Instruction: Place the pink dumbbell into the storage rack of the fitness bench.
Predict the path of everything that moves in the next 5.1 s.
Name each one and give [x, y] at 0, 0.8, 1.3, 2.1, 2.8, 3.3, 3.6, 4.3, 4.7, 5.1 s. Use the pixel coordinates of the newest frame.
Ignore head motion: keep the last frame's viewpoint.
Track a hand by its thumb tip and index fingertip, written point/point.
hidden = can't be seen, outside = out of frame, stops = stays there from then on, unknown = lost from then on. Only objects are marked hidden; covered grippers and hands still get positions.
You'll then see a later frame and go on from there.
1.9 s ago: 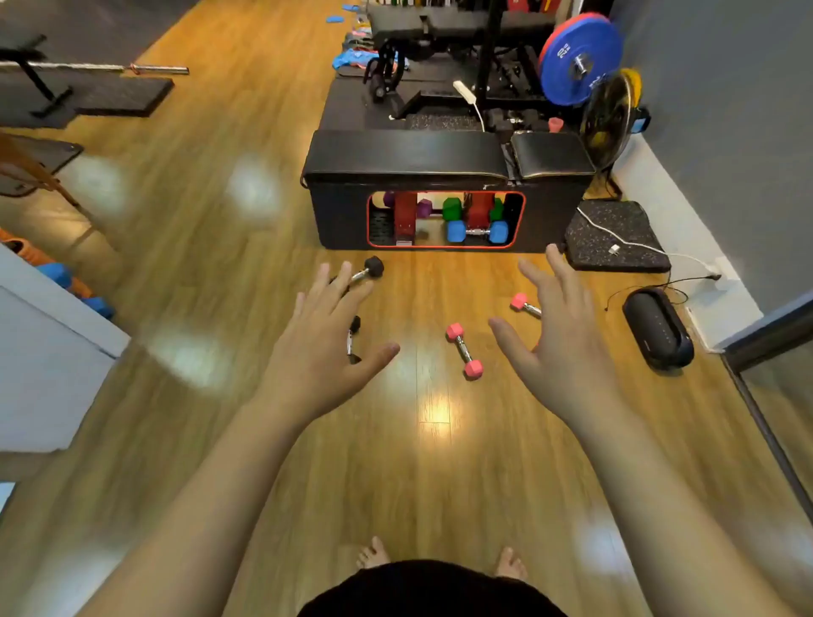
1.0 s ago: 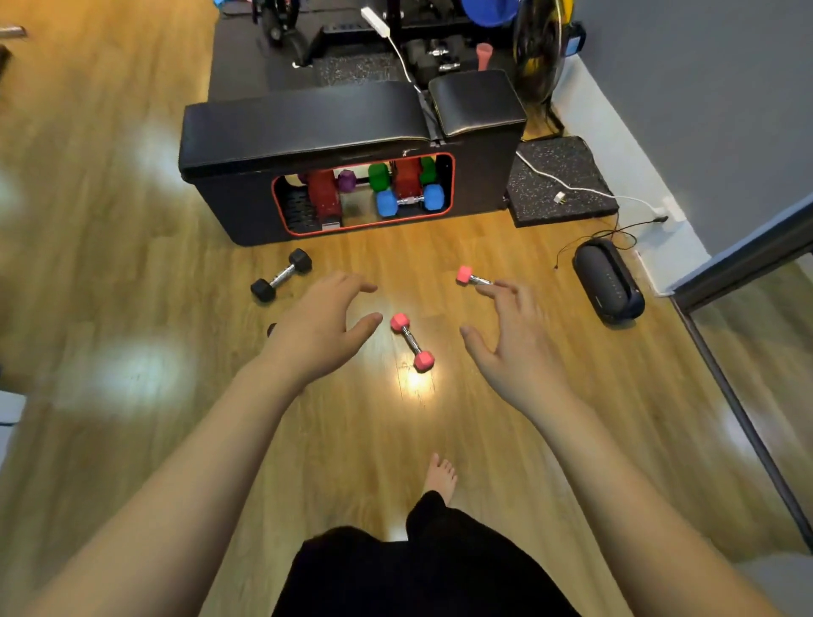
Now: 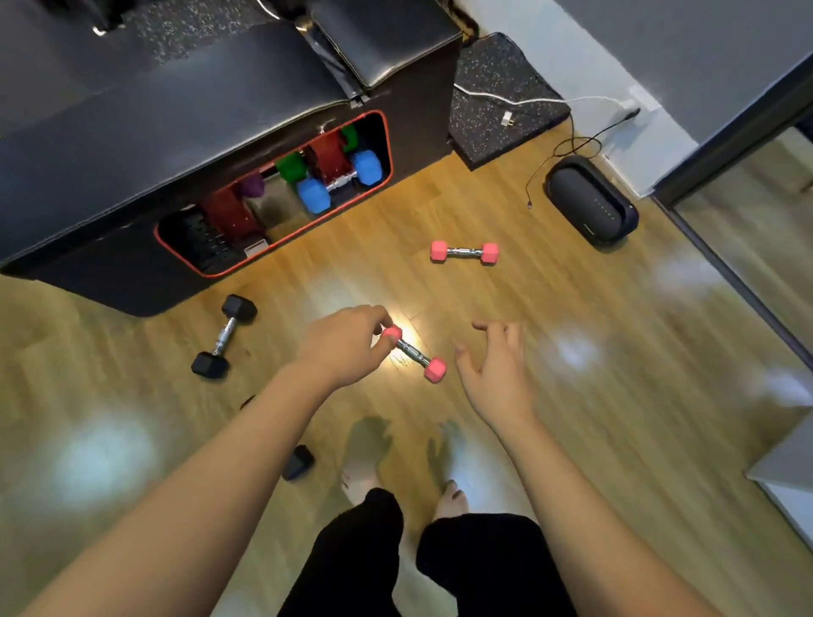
pink dumbbell: [413, 352] [415, 353] [411, 350] [349, 230] [343, 175] [336, 159] stops
left hand: [395, 328]/[391, 325] [398, 345]/[399, 331] [393, 344]/[392, 330] [326, 235]/[314, 219] [329, 182]/[316, 171] [319, 168]/[312, 178] [327, 171]/[314, 181] [326, 173]/[299, 167] stops
right hand: [463, 346]/[475, 326] [421, 368]/[440, 361] [424, 363]/[439, 355] [370, 234]/[381, 212] [361, 175]/[373, 152] [352, 157]/[360, 134] stops

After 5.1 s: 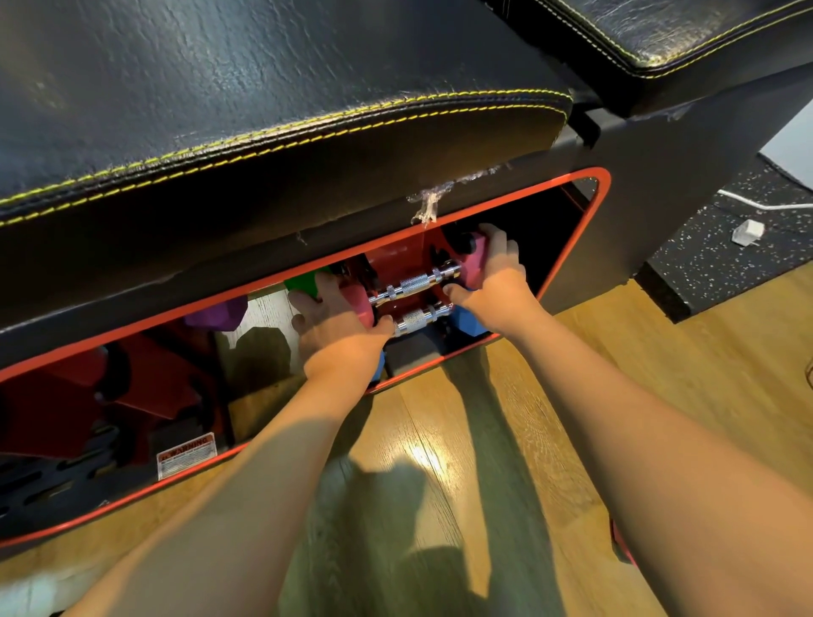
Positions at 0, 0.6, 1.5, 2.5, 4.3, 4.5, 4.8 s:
pink dumbbell: [621, 542] [621, 542] [724, 558] [461, 440] [417, 237] stops
left hand: [391, 314]/[322, 286] [407, 314]/[333, 330] [671, 579]/[671, 506] [432, 469]/[397, 411] [369, 284]/[335, 281] [350, 289]/[338, 225] [353, 288]/[338, 278]
right hand: [447, 286]/[481, 228] [463, 302]/[512, 238] [776, 599]/outside [500, 446]/[530, 406] [462, 215]/[505, 187] [440, 237]/[503, 193] [450, 235]/[507, 191]

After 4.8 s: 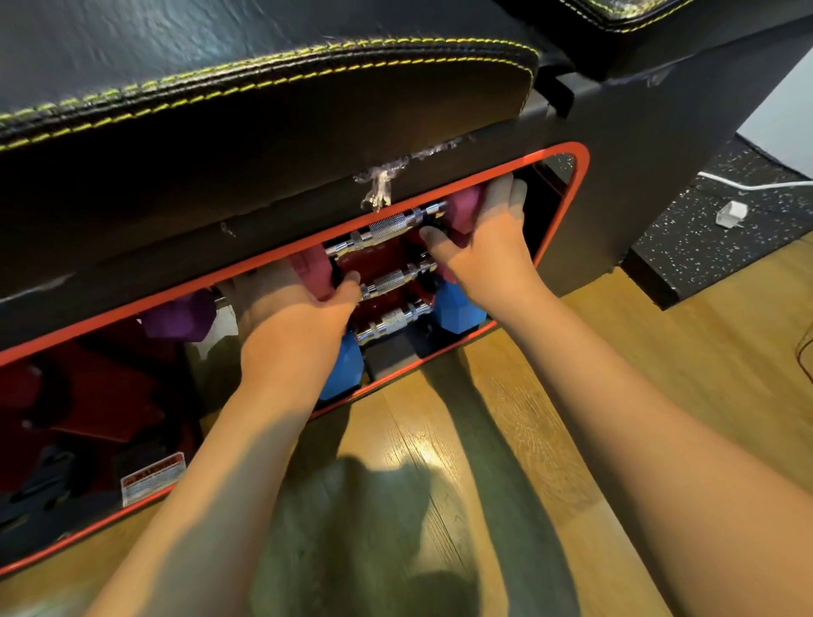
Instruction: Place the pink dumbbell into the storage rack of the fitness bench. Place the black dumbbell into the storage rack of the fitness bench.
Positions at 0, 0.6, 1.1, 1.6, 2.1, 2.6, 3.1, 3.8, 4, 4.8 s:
pink dumbbell: [386, 228] [388, 228] [389, 230] [385, 229] [355, 250] stops
left hand: [318, 288]/[303, 279] [347, 274]/[331, 322] [352, 276]/[332, 326] [353, 266]/[325, 328] [143, 588]/[100, 501] unknown
right hand: [423, 227]/[482, 177] [424, 224]/[481, 176] [426, 220]/[479, 175] [424, 231]/[487, 184] [301, 459]/[327, 367] unknown

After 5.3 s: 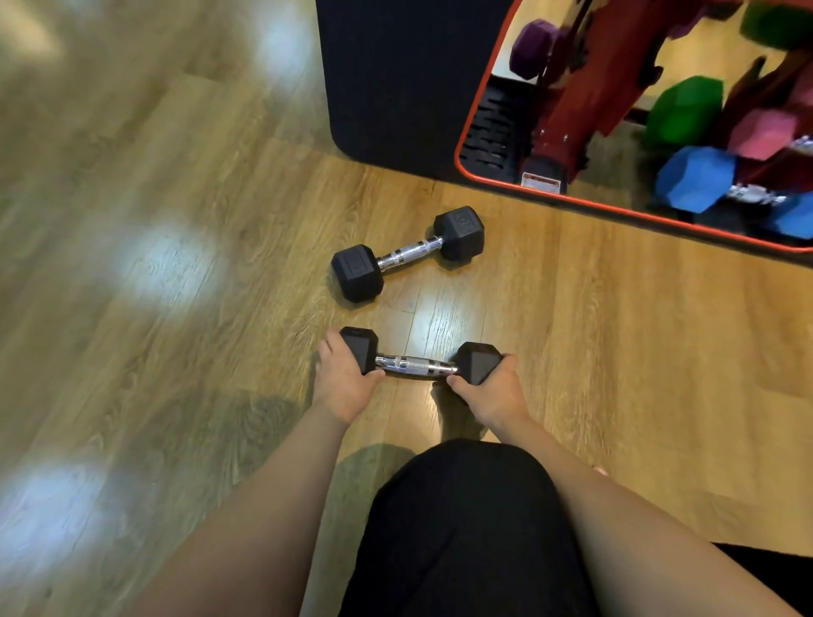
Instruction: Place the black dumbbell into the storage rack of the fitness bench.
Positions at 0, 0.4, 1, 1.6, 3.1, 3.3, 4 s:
black hex dumbbell: [415, 366] [419, 364] [520, 244] [603, 133] [570, 136] stops
left hand: [382, 372]/[334, 329] [383, 372]/[344, 343] [474, 255]/[433, 211] [562, 142]/[518, 101] [543, 144]/[516, 96] stops
right hand: [451, 377]/[492, 359] [451, 375]/[489, 360] [549, 267]/[599, 250] [630, 153]/[675, 148] [583, 160]/[648, 138] stops

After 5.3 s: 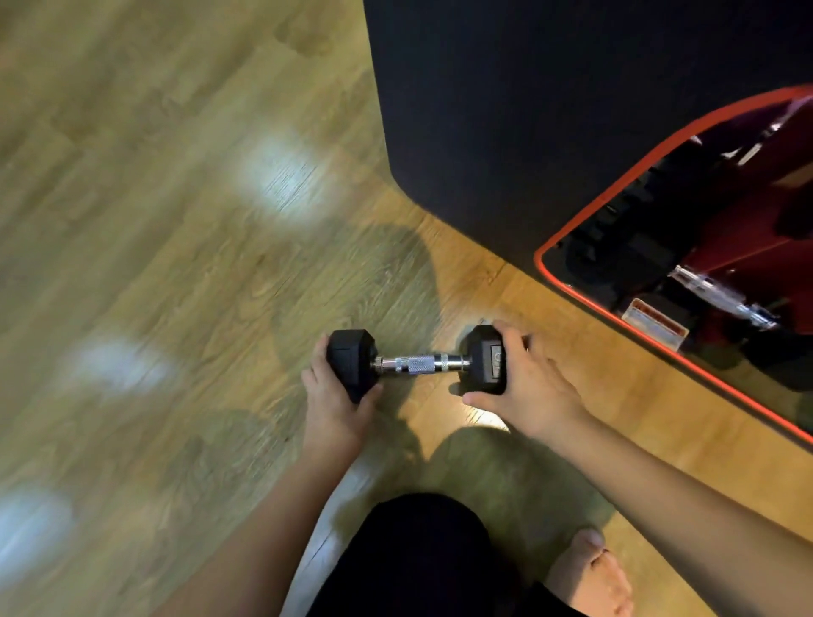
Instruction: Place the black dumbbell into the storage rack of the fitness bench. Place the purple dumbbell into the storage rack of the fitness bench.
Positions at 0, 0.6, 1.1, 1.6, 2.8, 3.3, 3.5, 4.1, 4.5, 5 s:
black hex dumbbell: [420, 364] [435, 367] [610, 416] [602, 415] [797, 233] [807, 230] [784, 239] [725, 261] [691, 273] [691, 273]
left hand: [380, 388]/[326, 336] [396, 387]/[354, 336] [583, 421]/[554, 354] [587, 418]/[563, 347] unknown
right hand: [460, 398]/[493, 322] [486, 398]/[513, 334] [663, 475]/[733, 429] [672, 457]/[751, 444] outside outside unknown

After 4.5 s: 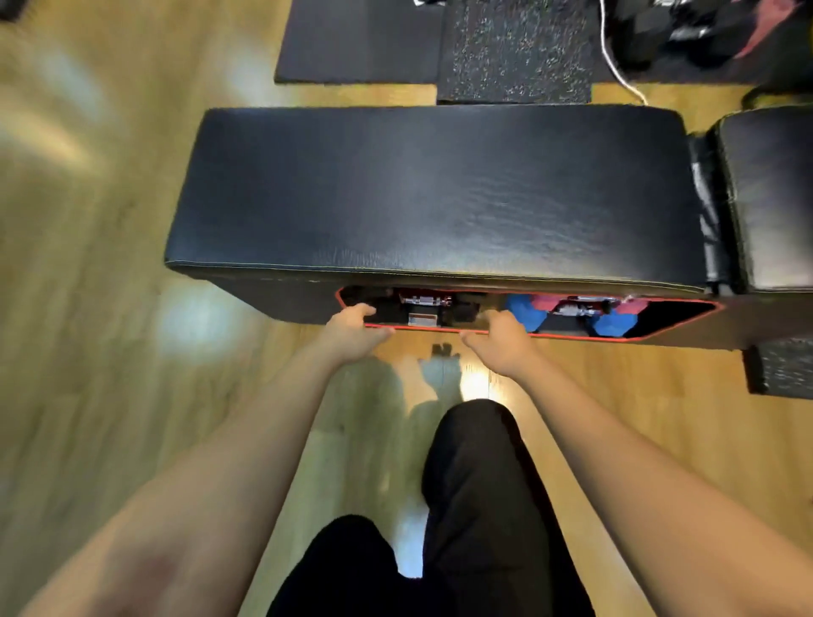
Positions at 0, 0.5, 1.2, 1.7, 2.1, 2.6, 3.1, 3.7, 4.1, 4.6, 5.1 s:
left hand: [391, 331]/[370, 311] outside/[226, 583] unknown
right hand: [459, 332]/[478, 324] outside/[360, 543] unknown

